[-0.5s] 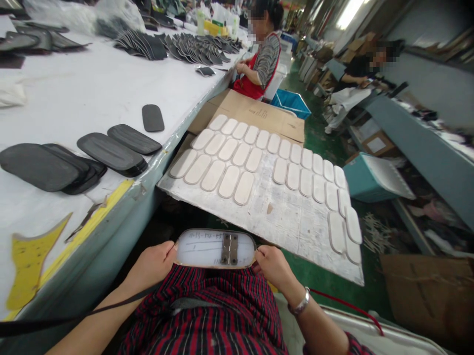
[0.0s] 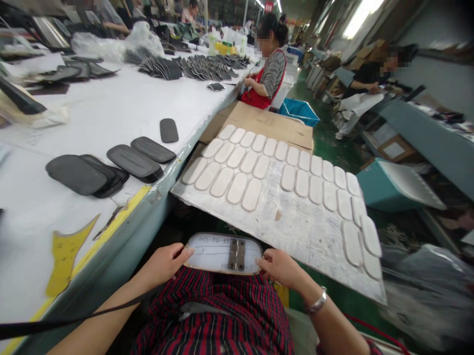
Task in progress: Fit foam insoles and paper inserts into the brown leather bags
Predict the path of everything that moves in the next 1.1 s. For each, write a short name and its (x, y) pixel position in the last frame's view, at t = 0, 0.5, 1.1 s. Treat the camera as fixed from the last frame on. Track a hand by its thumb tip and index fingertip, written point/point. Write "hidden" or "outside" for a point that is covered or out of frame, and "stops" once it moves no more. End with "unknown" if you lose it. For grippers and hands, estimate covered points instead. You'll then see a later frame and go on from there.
left hand: (189, 249)/(179, 261) (193, 237)/(185, 250) (186, 250)/(185, 257)
right hand: (259, 259)/(265, 267) (256, 245)/(261, 254) (260, 248)/(262, 260)

